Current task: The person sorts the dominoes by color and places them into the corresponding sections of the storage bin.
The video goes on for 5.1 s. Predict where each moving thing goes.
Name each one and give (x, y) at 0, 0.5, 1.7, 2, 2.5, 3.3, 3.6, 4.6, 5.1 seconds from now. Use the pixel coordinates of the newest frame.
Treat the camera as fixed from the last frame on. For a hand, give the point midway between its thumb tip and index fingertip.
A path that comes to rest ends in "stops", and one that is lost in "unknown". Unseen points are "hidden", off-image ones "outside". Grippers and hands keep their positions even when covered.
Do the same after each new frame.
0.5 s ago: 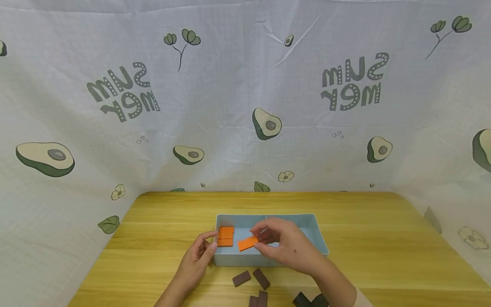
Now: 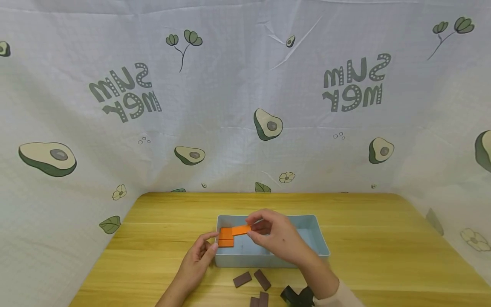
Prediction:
orange domino: (241, 230) (236, 230) (230, 246) (227, 249) stops
right hand: (255, 231) (249, 231) (239, 248) (238, 249) (238, 248) (234, 241) (234, 240) (245, 224) (277, 244)

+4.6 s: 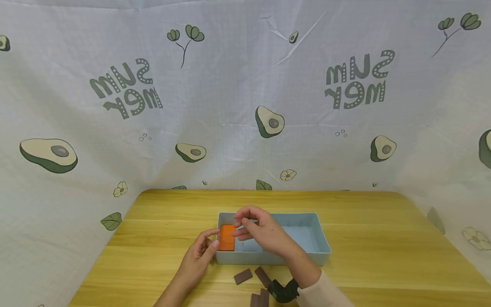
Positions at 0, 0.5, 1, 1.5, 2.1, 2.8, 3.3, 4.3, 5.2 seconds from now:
brown domino: (264, 298) (264, 298) (264, 298) (270, 304) (270, 305) (266, 303) (264, 296) (282, 233) (279, 228)
right hand: (246, 222) (279, 242) (274, 290) (277, 294) (286, 305) (281, 302) (278, 294) (299, 233) (292, 227)

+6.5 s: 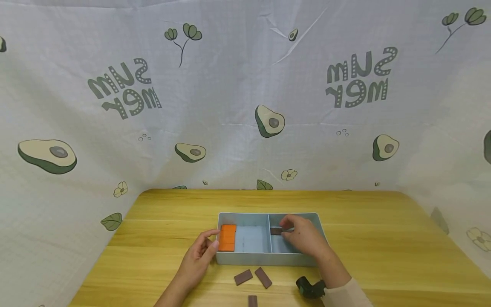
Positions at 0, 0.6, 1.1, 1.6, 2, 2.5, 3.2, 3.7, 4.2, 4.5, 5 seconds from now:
brown domino: (252, 301) (252, 301) (252, 301) (252, 301) (252, 301) (252, 301) (259, 305) (266, 305) (254, 304) (252, 302) (249, 298)
right hand: (292, 233) (288, 232) (286, 233) (286, 225) (278, 232) (264, 287) (263, 302) outside outside outside (257, 298)

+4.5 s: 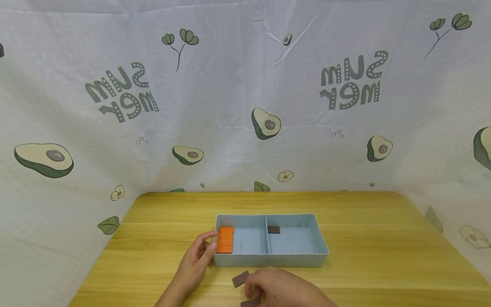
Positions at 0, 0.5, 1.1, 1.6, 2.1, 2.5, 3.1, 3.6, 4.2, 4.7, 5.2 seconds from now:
brown domino: (250, 304) (247, 299) (247, 281) (259, 252) (275, 228) (281, 221) (284, 224) (280, 238) (276, 237) stops
right hand: outside (254, 298) (257, 279) (272, 251) (290, 227) (297, 220) (297, 225) (294, 235) (293, 234) (291, 231) (291, 227)

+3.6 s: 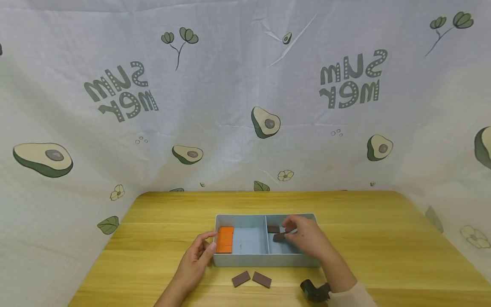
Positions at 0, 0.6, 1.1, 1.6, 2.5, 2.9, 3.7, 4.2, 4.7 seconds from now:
brown domino: (241, 279) (241, 279) (241, 279) (241, 279) (241, 279) (241, 279) (233, 288) stops
right hand: (294, 234) (292, 233) (291, 230) (291, 226) (261, 253) (252, 284) (246, 292) stops

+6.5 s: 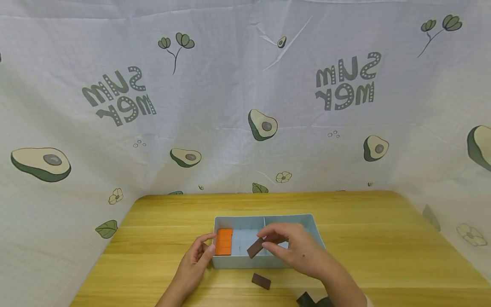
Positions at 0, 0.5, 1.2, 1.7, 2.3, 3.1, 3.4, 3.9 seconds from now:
brown domino: (256, 247) (270, 229) (284, 216) (285, 214) (281, 226) (279, 243) (278, 244) (275, 243)
right hand: (268, 245) (284, 228) (299, 215) (301, 214) (295, 226) (291, 241) (291, 238) (290, 235)

